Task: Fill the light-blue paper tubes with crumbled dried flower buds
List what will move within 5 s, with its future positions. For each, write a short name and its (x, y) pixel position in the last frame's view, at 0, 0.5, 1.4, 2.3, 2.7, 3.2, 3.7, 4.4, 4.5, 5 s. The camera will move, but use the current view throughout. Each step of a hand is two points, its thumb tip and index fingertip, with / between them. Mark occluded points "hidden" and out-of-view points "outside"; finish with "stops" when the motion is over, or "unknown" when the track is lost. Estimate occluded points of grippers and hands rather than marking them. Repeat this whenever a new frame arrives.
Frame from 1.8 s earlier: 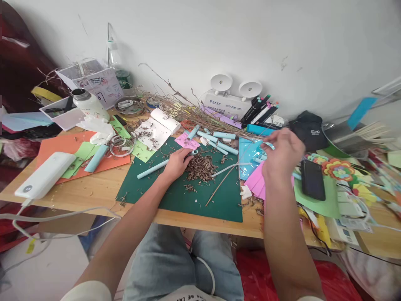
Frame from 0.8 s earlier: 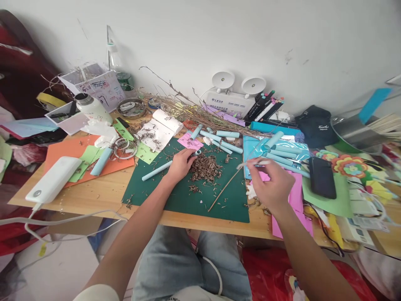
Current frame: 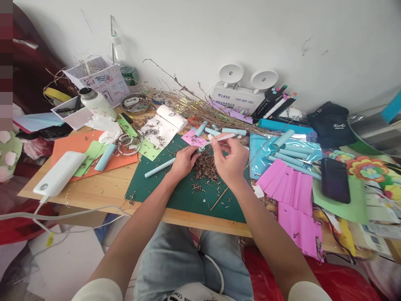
thin pale-blue paper rod: (218, 140) (209, 144) (211, 137) (221, 133) (241, 172) (222, 185) stops
right hand: (213, 143)/(212, 142) (209, 145)/(207, 146) (209, 138)/(207, 138) (217, 136)/(214, 135) (240, 178)/(232, 173) (220, 165)/(218, 159) (225, 157)/(222, 154) (217, 155)/(217, 153) (216, 155)/(216, 154) (210, 155)/(205, 153)

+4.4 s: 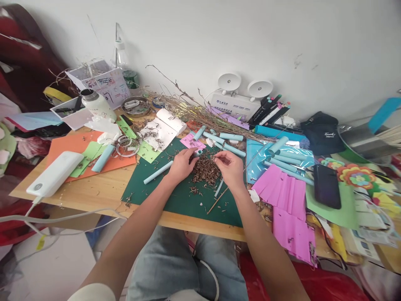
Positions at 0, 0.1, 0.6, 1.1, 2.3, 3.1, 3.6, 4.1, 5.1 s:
right hand: (215, 159)/(215, 157) (214, 159)/(214, 158) (208, 159)/(203, 156) (211, 158)/(207, 159) (202, 150)/(200, 150) (205, 154)/(197, 152) (211, 166)/(207, 168) (213, 153)/(204, 149) (201, 150)/(200, 149)

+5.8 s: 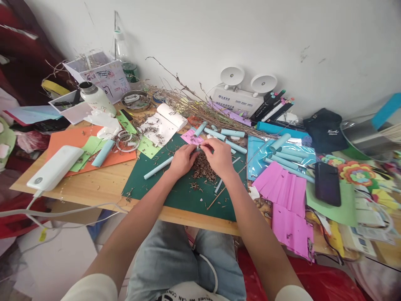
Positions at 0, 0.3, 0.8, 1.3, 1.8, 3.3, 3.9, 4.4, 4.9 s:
left hand: (198, 152)/(197, 151) (199, 152)/(200, 143) (198, 150)/(200, 148) (197, 151)/(199, 148) stops
right hand: (203, 146)/(199, 145) (203, 146)/(198, 147) (209, 143)/(208, 143) (202, 146)/(199, 147) (202, 151)/(198, 148) (199, 146)/(197, 149) (213, 167)/(210, 166) (217, 156)/(213, 156) (218, 153)/(213, 155)

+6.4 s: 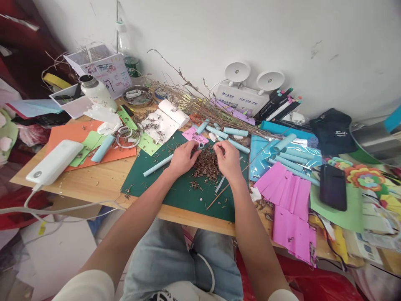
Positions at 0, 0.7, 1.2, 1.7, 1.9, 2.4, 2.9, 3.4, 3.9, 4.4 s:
thin pale-blue paper rod: (220, 184) (220, 184) (220, 184) (220, 184) (220, 184) (220, 184) (220, 184) (225, 173) (227, 169) (248, 167)
right hand: (217, 146)/(214, 149) (204, 147)/(198, 147) (213, 154)/(210, 156) (220, 147)/(217, 145) (212, 144)/(208, 141) (204, 147)/(200, 147) (206, 151)/(199, 146) (227, 172)/(229, 177) (226, 178)/(226, 184) (235, 172)/(233, 172)

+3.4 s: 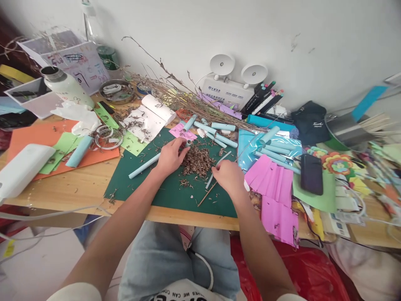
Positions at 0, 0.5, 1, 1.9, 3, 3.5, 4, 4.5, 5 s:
thin pale-blue paper rod: (215, 168) (216, 165) (236, 162) (210, 128) (194, 130) (193, 125) (240, 114) (198, 131) (202, 127)
right hand: (217, 167)/(219, 172) (217, 173)/(216, 179) (224, 167)/(222, 168) (195, 132)/(193, 135) (190, 133)/(193, 139) (190, 132)/(195, 140) (214, 120)/(213, 127) (190, 134)/(192, 139) (189, 133)/(192, 139)

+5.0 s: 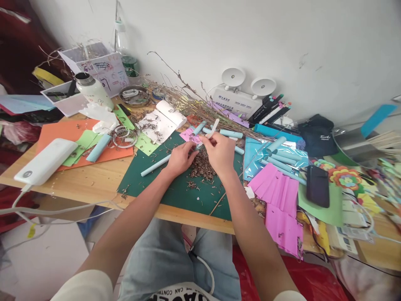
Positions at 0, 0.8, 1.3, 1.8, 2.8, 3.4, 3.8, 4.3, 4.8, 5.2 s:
thin pale-blue paper rod: (212, 132) (230, 158) (224, 178) (221, 182) hidden hidden hidden hidden hidden hidden
left hand: (196, 151)/(195, 149) (196, 151)/(195, 148) (196, 151)/(195, 148) (197, 151)/(196, 147) (195, 154)/(198, 148) (199, 153)/(201, 150) (200, 155)/(203, 151) (198, 153)/(200, 151) (200, 154)/(201, 153) (201, 156)/(203, 152)
right hand: (199, 137)/(201, 142) (231, 163)/(229, 169) (224, 156)/(226, 157) (217, 152)/(216, 150) (205, 153)/(203, 153) (206, 152)/(201, 151) (205, 152)/(202, 154) (212, 152)/(208, 154) (208, 154)/(204, 156) (207, 154)/(204, 155)

